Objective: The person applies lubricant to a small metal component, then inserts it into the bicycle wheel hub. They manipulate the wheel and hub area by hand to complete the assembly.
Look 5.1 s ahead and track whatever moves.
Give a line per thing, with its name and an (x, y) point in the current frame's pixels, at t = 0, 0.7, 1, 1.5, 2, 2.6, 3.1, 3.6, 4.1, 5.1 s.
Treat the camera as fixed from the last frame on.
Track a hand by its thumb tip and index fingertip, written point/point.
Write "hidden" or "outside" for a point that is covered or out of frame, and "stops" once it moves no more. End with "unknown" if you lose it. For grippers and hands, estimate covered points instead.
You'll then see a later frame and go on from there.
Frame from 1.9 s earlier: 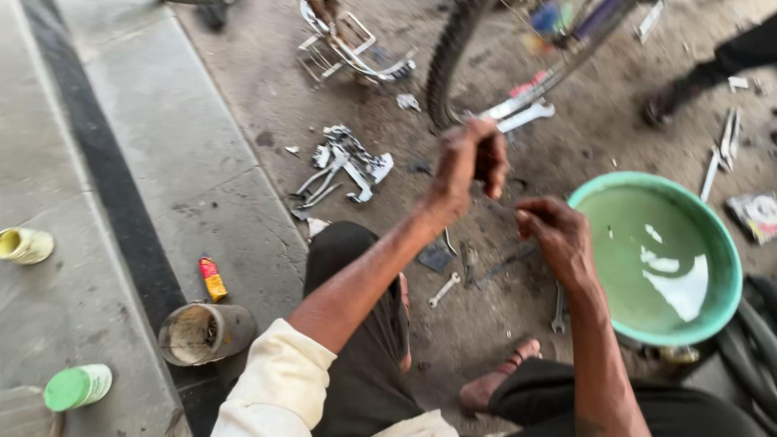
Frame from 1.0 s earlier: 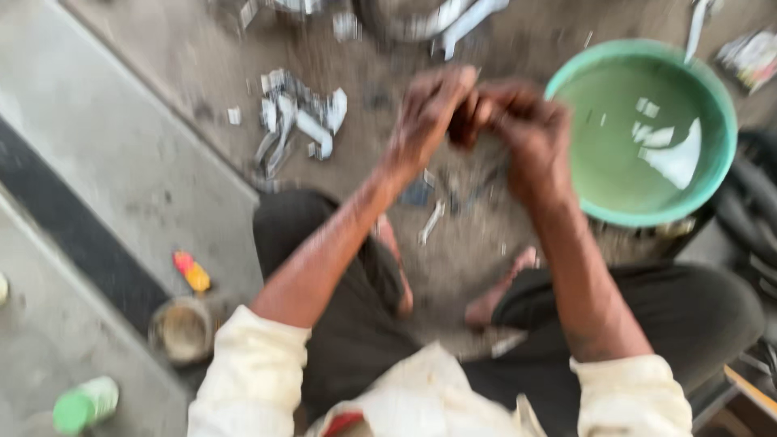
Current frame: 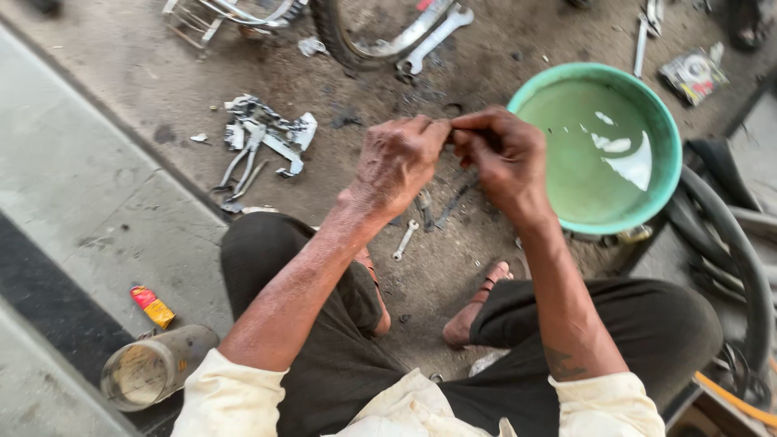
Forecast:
small metal valve pin: (450, 126) hidden hidden hidden hidden (527, 43) (512, 45) (493, 42) (476, 10) outside
left hand: (442, 134)/(446, 120) (467, 172)/(467, 138) (444, 184)/(459, 146) (437, 181)/(448, 144) (492, 102)/(485, 106) (526, 56)/(539, 26) (506, 52)/(508, 43) (474, 10)/(473, 14) (470, 20)/outside (476, 9)/outside
right hand: (462, 134)/(455, 126) (537, 189)/(535, 189) (532, 186)/(525, 186) (531, 169)/(526, 170) (641, 58)/(639, 51) (543, 32)/outside (520, 46)/(524, 9) (504, 47)/(514, 5) (517, 30)/(516, 23) (533, 8)/(540, 4)

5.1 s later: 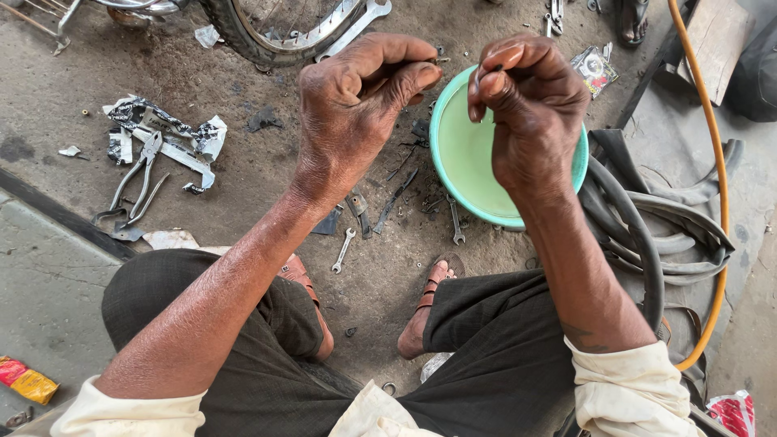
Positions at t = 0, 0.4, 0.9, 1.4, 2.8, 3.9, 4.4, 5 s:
small metal valve pin: (439, 61) (444, 63) (437, 70) (429, 81) (432, 95) (394, 76) (421, 90) (426, 81)
left hand: (430, 72)/(431, 54) (433, 75)/(429, 53) (431, 80)/(434, 58) (425, 86)/(421, 71) (421, 106)/(426, 87) (386, 81)/(385, 66) (410, 94)/(411, 85) (419, 89)/(418, 79)
right hand: (491, 77)/(496, 71) (488, 72)/(491, 67) (458, 82)/(451, 69) (441, 92)/(426, 80) (451, 98)/(439, 96) (479, 163)/(479, 158) (454, 46)/(446, 47) (465, 68)/(465, 62)

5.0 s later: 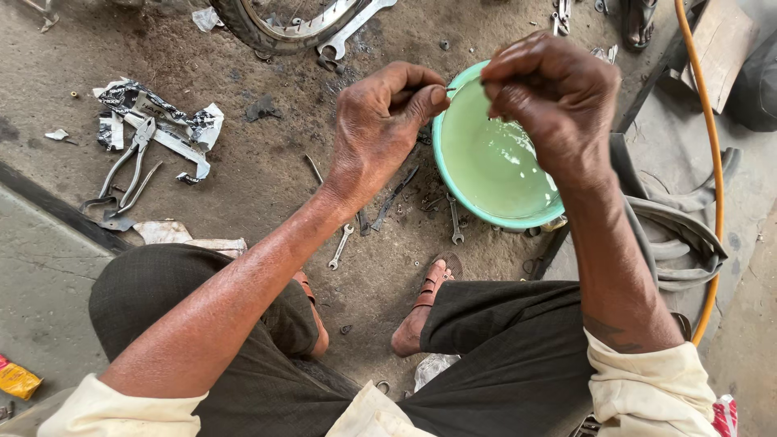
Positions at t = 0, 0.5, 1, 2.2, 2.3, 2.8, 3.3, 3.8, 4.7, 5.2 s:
small metal valve pin: (449, 89) (462, 79) (459, 79) (449, 58) (449, 59) (446, 75) (454, 65) (442, 79) (440, 80) (433, 103)
left hand: (442, 97)/(441, 86) (448, 84)/(448, 69) (443, 85)/(445, 73) (440, 68)/(438, 50) (434, 69)/(431, 52) (445, 83)/(440, 77) (439, 69)/(435, 66) (437, 75)/(434, 84) (421, 75)/(427, 68) (421, 99)/(429, 83)
right hand: (493, 79)/(493, 74) (485, 82)/(479, 72) (475, 82)/(472, 73) (467, 65)/(465, 56) (468, 65)/(466, 56) (448, 84)/(447, 79) (469, 70)/(471, 61) (445, 89)/(450, 88) (451, 88)/(454, 78) (445, 105)/(438, 101)

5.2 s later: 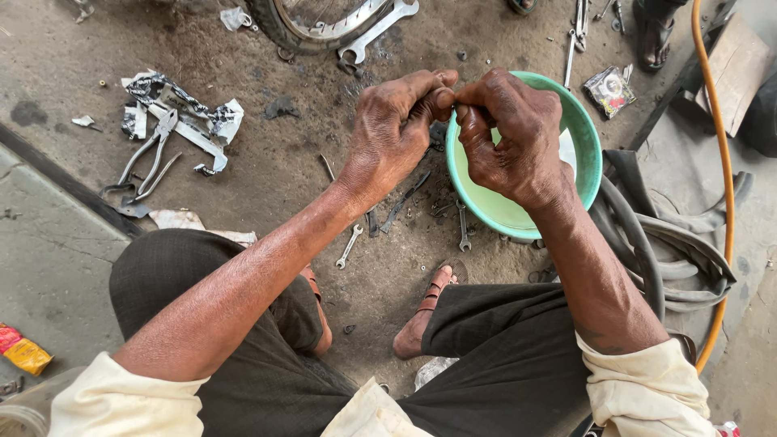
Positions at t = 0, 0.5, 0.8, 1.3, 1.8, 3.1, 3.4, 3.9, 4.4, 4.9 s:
small metal valve pin: (454, 104) (473, 58) (463, 75) (456, 78) (449, 81) (468, 70) (468, 72) (453, 85) (451, 97) (461, 80)
left hand: (442, 100)/(451, 86) (441, 52)/(438, 33) (451, 86)/(461, 58) (448, 67)/(443, 76) (433, 69)/(429, 72) (440, 81)/(449, 71) (460, 84)/(462, 67) (433, 84)/(449, 38) (431, 93)/(442, 83) (441, 94)/(426, 61)
right hand: (466, 107)/(460, 102) (497, 65)/(490, 70) (484, 75)/(478, 81) (467, 77)/(461, 74) (464, 85)/(459, 78) (486, 70)/(480, 68) (486, 73)/(480, 71) (463, 91)/(463, 89) (467, 98)/(460, 100) (471, 85)/(467, 80)

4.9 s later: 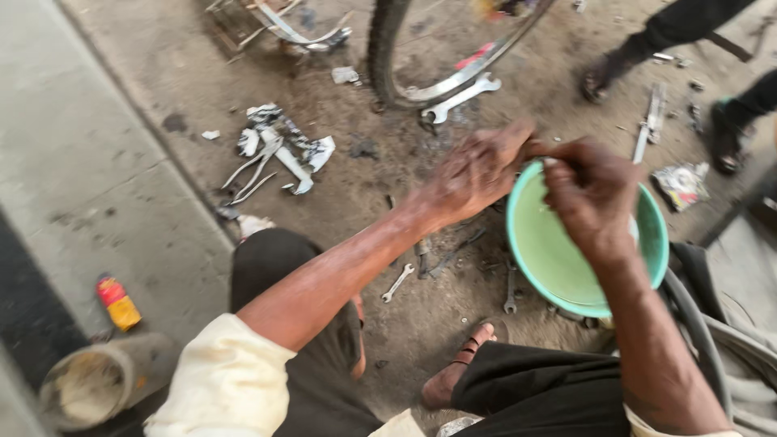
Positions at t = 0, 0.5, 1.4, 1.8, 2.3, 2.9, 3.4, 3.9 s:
small metal valve pin: (541, 155) (550, 143) hidden hidden (552, 145) hidden hidden (531, 134)
left hand: (527, 166)/(519, 138) (533, 147)/(533, 136) (527, 158)/(530, 149) (533, 156)/(524, 159) (542, 143)/(540, 131) (528, 144)/(535, 130) (528, 155)/(520, 149) (522, 117)/(521, 136)
right hand: (550, 161)/(546, 156) (557, 151)/(553, 152) (544, 158)/(542, 163) (540, 161)/(543, 163) (565, 150)/(563, 152) (543, 153)/(541, 148) (537, 164)/(536, 160) (543, 148)/(541, 135)

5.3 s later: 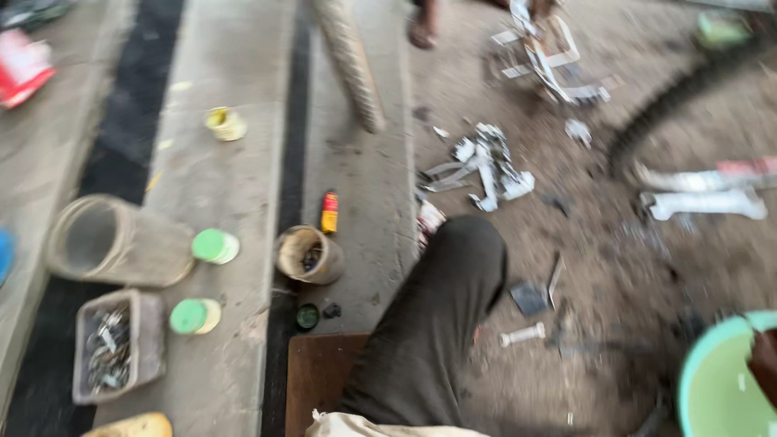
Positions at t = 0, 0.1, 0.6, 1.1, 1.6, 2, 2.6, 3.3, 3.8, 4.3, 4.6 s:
small metal valve pin: hidden hidden (767, 329) outside outside outside outside outside outside (773, 301) hidden
left hand: (334, 66)/(328, 38) (356, 72)/(351, 43) (403, 58)/(396, 26) unknown

